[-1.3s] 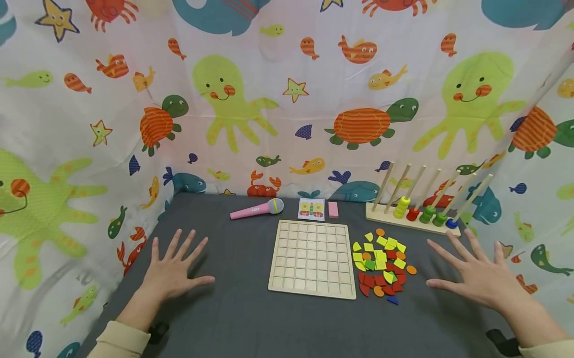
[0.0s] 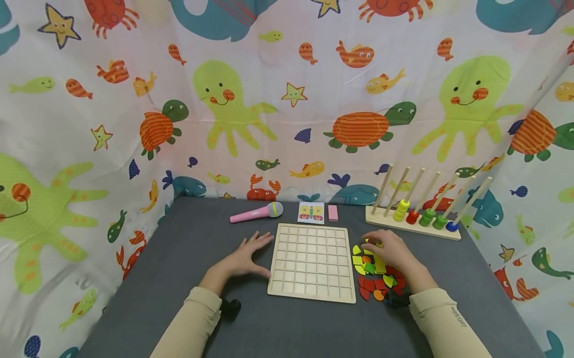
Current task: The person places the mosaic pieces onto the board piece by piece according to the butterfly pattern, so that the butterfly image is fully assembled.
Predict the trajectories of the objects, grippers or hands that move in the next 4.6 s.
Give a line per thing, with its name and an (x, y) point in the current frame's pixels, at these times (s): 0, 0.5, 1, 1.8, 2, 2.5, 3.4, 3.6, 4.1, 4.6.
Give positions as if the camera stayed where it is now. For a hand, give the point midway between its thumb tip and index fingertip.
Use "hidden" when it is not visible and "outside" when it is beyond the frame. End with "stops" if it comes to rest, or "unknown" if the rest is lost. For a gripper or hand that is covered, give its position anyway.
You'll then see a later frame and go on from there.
yellow quarter-circle mosaic piece: (356, 250) (356, 250) (340, 237) (300, 234) (292, 235) (284, 238) stops
right hand: (363, 242) (357, 247) (342, 237) (304, 233) (294, 232) (287, 232) (294, 229) (304, 228) (336, 235) (362, 242)

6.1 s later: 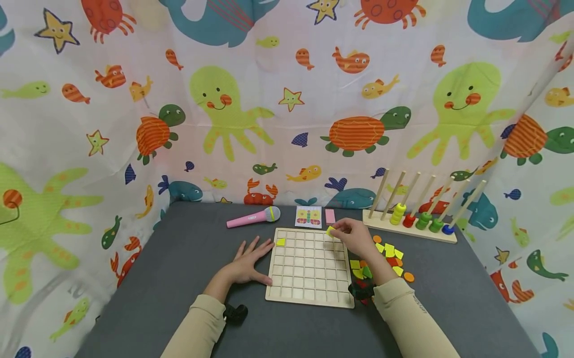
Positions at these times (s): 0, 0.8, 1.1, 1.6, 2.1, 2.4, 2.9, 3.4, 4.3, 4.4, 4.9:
yellow square mosaic piece: (331, 231) (296, 241) (290, 241) stops
yellow quarter-circle mosaic piece: (367, 243) (367, 243) (367, 243) (367, 243) (367, 243) (367, 243) (367, 243) (367, 243) (333, 234) (324, 232) (304, 239)
right hand: (334, 230) (300, 236) (294, 237) (292, 239) (308, 231) (327, 231) (354, 234) (367, 242) (334, 234) (326, 233) (307, 237)

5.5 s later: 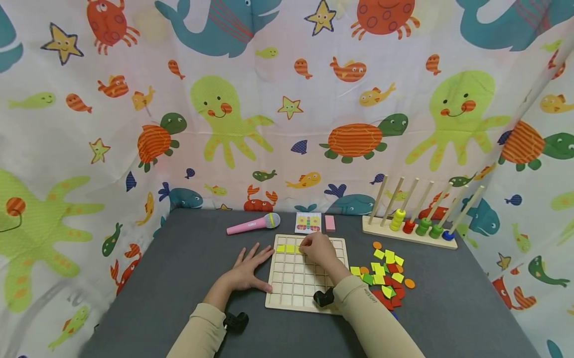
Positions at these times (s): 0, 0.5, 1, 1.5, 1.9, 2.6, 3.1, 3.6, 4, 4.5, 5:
orange round mosaic piece: (377, 245) (377, 245) (377, 245) (377, 244) (377, 244) (358, 239) (333, 244) (312, 248) stops
right hand: (302, 248) (314, 244) (339, 236) (365, 235) (378, 243) (359, 238) (335, 242) (316, 247) (312, 248) (317, 246) (341, 247)

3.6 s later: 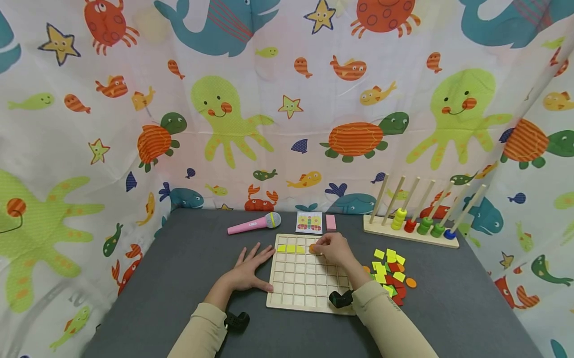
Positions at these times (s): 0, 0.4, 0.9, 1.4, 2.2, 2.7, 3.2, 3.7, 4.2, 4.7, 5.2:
yellow quarter-circle mosaic piece: (359, 279) (359, 279) (359, 279) (359, 279) (360, 278) (360, 269) (348, 248) (329, 243) (320, 251) stops
right hand: (317, 246) (313, 248) (318, 246) (342, 247) (358, 277) (360, 271) (347, 247) (330, 243) (321, 246) (321, 247) (343, 243)

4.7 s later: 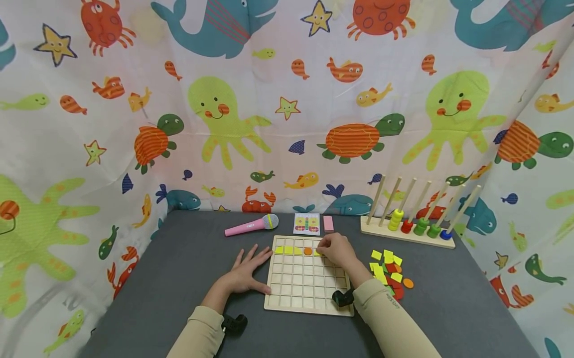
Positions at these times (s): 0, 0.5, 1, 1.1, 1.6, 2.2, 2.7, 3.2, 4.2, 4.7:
yellow square mosaic piece: (377, 255) hidden hidden hidden (377, 254) (346, 245) (329, 250) stops
right hand: (319, 248) (341, 243) (369, 250) (372, 252) (375, 254) (347, 244) (330, 245) (328, 247) (352, 243) (378, 250)

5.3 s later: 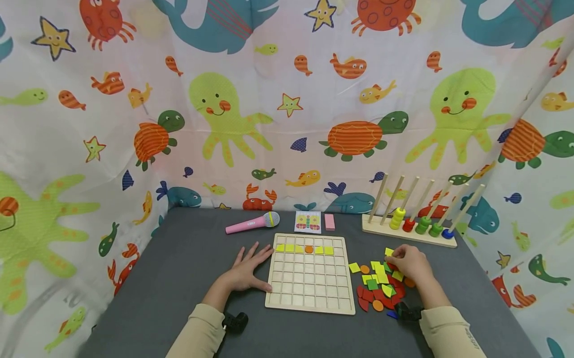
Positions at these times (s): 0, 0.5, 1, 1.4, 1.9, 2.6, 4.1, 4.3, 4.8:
yellow mosaic piece: (394, 259) (390, 256) (382, 248) (357, 246) (342, 246) (338, 251) stops
yellow square mosaic piece: (389, 253) (385, 249) (385, 250) (385, 250) (386, 250) (386, 250) (386, 249) (386, 249) (365, 244)
right hand: (392, 257) (389, 257) (381, 245) (359, 240) (342, 241) (339, 247) (385, 247) (388, 249) (366, 244)

